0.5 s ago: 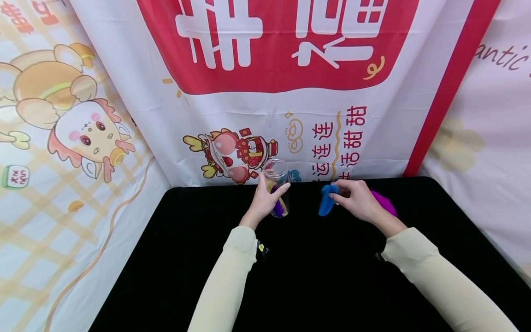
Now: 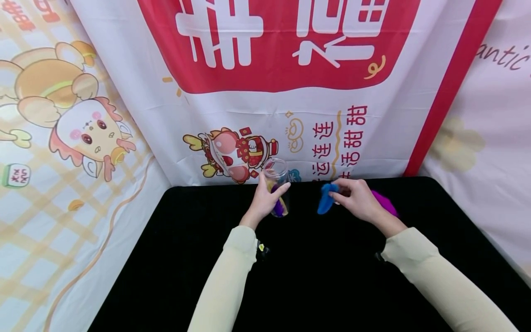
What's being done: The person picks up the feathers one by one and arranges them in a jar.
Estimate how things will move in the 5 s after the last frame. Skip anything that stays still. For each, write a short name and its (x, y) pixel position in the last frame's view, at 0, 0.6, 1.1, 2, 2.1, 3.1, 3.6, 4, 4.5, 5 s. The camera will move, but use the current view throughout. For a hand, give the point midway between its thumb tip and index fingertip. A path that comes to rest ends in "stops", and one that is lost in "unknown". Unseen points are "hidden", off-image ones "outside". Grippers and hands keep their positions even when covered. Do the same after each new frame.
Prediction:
blue feather: (326, 198) (324, 196) (324, 196) (322, 193) (322, 193) (322, 190) (320, 188) (319, 187) (317, 184) (315, 182)
right hand: (324, 193) (323, 192) (323, 192) (321, 187) (320, 187) (321, 184) (319, 181) (317, 180) (315, 179) (314, 176)

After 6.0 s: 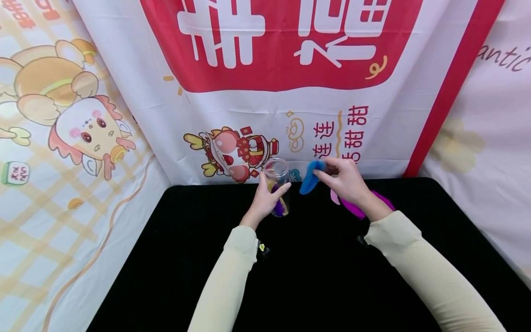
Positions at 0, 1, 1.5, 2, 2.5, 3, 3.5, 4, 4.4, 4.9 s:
blue feather: (311, 177) (308, 171) (306, 169) (303, 166) (302, 163) (300, 162) (298, 159) (296, 156) (295, 154) (291, 157)
right hand: (310, 170) (307, 164) (306, 163) (304, 160) (303, 157) (302, 156) (300, 153) (298, 151) (296, 149) (292, 151)

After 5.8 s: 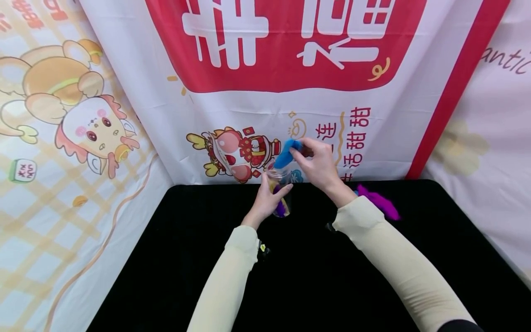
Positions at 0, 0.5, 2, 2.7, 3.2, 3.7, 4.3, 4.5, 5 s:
blue feather: (286, 154) (286, 157) (283, 162) (282, 169) (282, 171) (281, 178) (284, 200) stops
right hand: (286, 147) (285, 150) (280, 155) (279, 163) (279, 164) (279, 165) (282, 167) (286, 169) (297, 175)

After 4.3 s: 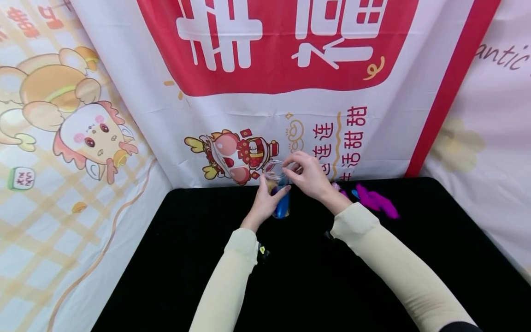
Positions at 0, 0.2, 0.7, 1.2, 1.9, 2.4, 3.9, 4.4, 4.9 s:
right hand: (279, 168) (283, 170) (294, 176) (301, 180) (316, 184) (329, 187) (344, 195) (348, 198) (350, 201)

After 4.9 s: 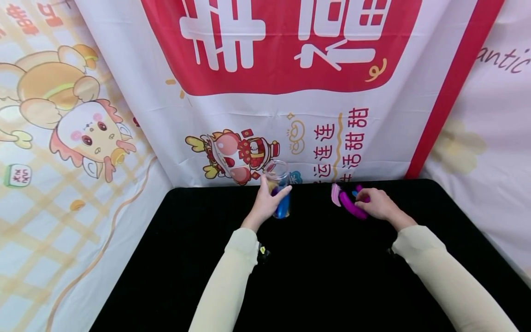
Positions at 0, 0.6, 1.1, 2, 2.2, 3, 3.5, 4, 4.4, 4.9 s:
magenta feather: (352, 207) (352, 207) (351, 207) (347, 209) (347, 209) (347, 210) (347, 211) (347, 212) (344, 207) (341, 201)
right hand: (351, 202) (348, 200) (346, 202) (343, 206) (343, 208) (344, 210) (343, 213) (341, 212) (339, 206) (337, 199)

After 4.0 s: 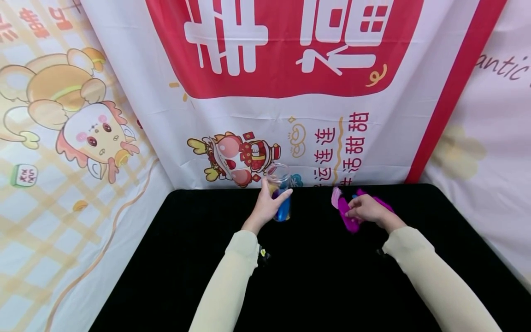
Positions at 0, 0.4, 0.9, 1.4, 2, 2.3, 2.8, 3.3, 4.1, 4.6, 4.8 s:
magenta feather: (348, 215) (344, 210) (341, 204) (339, 202) (338, 199) (337, 199) (335, 196) (332, 194) (327, 189) (325, 186) (323, 185)
right hand: (342, 215) (339, 208) (337, 202) (334, 199) (334, 197) (333, 196) (331, 193) (328, 191) (324, 185) (322, 182) (320, 182)

